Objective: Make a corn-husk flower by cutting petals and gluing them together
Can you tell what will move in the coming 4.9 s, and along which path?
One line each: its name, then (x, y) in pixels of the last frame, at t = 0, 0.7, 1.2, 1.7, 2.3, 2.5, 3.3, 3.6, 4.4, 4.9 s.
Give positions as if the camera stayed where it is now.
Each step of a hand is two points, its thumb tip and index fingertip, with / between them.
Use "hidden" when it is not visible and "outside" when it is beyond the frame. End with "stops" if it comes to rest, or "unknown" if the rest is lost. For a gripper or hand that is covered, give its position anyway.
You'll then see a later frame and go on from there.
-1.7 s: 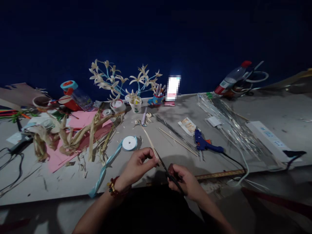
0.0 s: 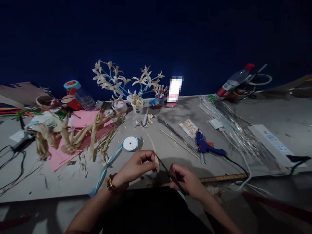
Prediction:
black-handled scissors: (170, 174) (164, 158) (162, 172) stops
pale corn-husk petal piece: (157, 162) (154, 159) (151, 157) (151, 159) (152, 159) (152, 159) (153, 157) (152, 155) (150, 154) (151, 153)
left hand: (159, 165)/(155, 167) (156, 160)/(151, 162) (155, 158)/(150, 162) (155, 159)/(150, 163) (155, 159)/(150, 164) (155, 160)/(151, 164) (154, 157)/(150, 160) (154, 153)/(151, 158) stops
right hand: (167, 184)/(177, 180) (160, 171)/(165, 164) (157, 183)/(167, 179) (158, 183)/(170, 179) (159, 185)/(171, 180) (161, 184)/(172, 179) (163, 185)/(170, 181) (163, 187)/(166, 182) (161, 188)/(166, 182) (162, 187)/(169, 181)

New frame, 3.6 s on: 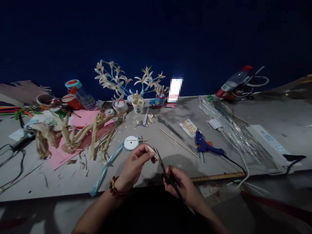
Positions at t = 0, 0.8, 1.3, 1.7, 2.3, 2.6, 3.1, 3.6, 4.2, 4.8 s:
black-handled scissors: (165, 172) (164, 170) (164, 170) (165, 170) (166, 171) (166, 171) (174, 155) (167, 154) (158, 170) (158, 171)
pale corn-husk petal piece: (153, 153) (152, 152) (152, 151) (153, 150) (154, 152) (154, 152) (158, 158) (154, 165) (149, 159) (150, 160)
left hand: (155, 152)/(152, 156) (155, 151)/(151, 155) (154, 151)/(151, 155) (155, 150)/(153, 155) (157, 151)/(153, 157) (157, 151)/(153, 157) (158, 155)/(156, 160) (154, 163)/(152, 166) (150, 160)/(146, 164) (152, 160)/(148, 165)
right hand: (165, 184)/(167, 180) (162, 185)/(167, 180) (163, 184)/(170, 179) (164, 183)/(171, 179) (165, 186)/(171, 180) (166, 186)/(171, 181) (162, 168)/(166, 159) (155, 171)/(163, 160) (154, 181)/(161, 176) (156, 184)/(164, 181)

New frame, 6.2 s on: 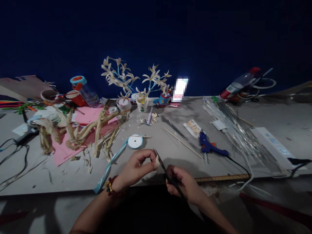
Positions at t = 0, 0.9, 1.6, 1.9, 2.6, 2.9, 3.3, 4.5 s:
black-handled scissors: (165, 171) (170, 168) (177, 156) (177, 153) (164, 170) (165, 170) (165, 170) (171, 159)
pale corn-husk petal piece: (157, 162) (159, 163) (159, 157) (158, 159) (154, 153) stops
left hand: (160, 163)/(153, 166) (161, 164)/(155, 166) (161, 159)/(157, 162) (161, 159)/(157, 164) (157, 153)/(155, 159) (157, 153)/(155, 158) (157, 153)/(155, 158) (154, 155)/(152, 161)
right hand: (164, 188)/(171, 183) (170, 183)/(172, 176) (162, 166)/(167, 158) (161, 165)/(168, 157) (162, 185)/(168, 180) (163, 185)/(169, 181) (161, 184)/(171, 181) (170, 164)/(176, 164)

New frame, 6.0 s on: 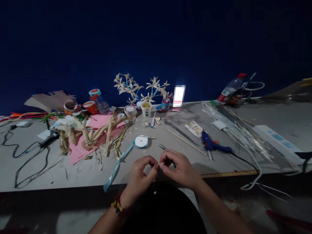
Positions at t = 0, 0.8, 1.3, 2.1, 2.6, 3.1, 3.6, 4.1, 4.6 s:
pale corn-husk petal piece: (159, 164) (160, 156) (161, 156) (166, 154) (162, 156) stops
left hand: (157, 164)/(157, 170) (158, 157)/(160, 161) (160, 157)/(161, 159) (153, 152)/(156, 152) (157, 156)/(161, 160) stops
right hand: (162, 164)/(163, 167) (162, 155)/(164, 160) (164, 153)/(166, 158) (168, 154)/(170, 158) (165, 155)/(164, 158) (165, 155)/(164, 157) (169, 153)/(167, 153) (165, 155)/(165, 157) (169, 154)/(168, 155)

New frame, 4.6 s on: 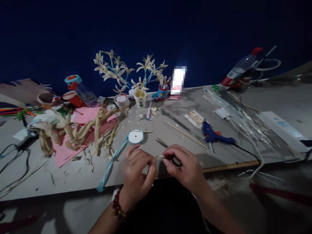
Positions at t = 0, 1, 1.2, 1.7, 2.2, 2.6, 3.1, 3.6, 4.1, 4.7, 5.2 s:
pale corn-husk petal piece: (160, 157) (170, 153) (161, 158) (161, 158) (162, 158) (165, 157) (158, 157) (160, 160) (160, 160) (160, 161) (168, 159)
left hand: (151, 160)/(155, 166) (151, 161)/(154, 168) (153, 160)/(156, 168) (153, 160)/(156, 168) (154, 161)/(156, 168) (152, 158)/(158, 160) (152, 158)/(155, 157) (153, 161)/(160, 156) (155, 162)/(161, 161) (151, 161)/(155, 157) (147, 157)/(152, 159)
right hand: (167, 156)/(166, 157) (170, 152)/(168, 155) (161, 160)/(161, 163) (162, 160)/(162, 161) (165, 157)/(163, 158) (171, 154)/(168, 156) (161, 164)/(162, 164) (162, 160)/(163, 164) (164, 162)/(160, 162) (165, 160)/(163, 164) (169, 160)/(167, 161)

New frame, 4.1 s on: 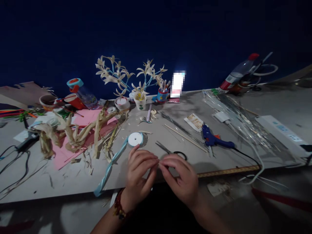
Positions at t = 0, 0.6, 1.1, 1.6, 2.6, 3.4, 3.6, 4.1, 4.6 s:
pale corn-husk petal piece: (159, 163) (159, 165) (167, 163) (165, 165) (163, 161) (170, 159) (168, 162) (173, 162) (166, 166)
left hand: (154, 165)/(161, 165) (150, 165)/(155, 160) (146, 161)/(151, 162) (150, 160)/(155, 163) (160, 163)/(162, 167) (149, 159)/(154, 163) (155, 164)/(160, 159) (149, 158)/(155, 159) (162, 166)/(160, 170)
right hand: (163, 166)/(160, 166) (165, 164)/(162, 168) (169, 163)/(166, 164) (169, 163)/(166, 164) (166, 164)/(164, 166) (173, 162)/(171, 164) (171, 163)/(169, 165) (174, 163)/(172, 163) (175, 164)/(170, 157)

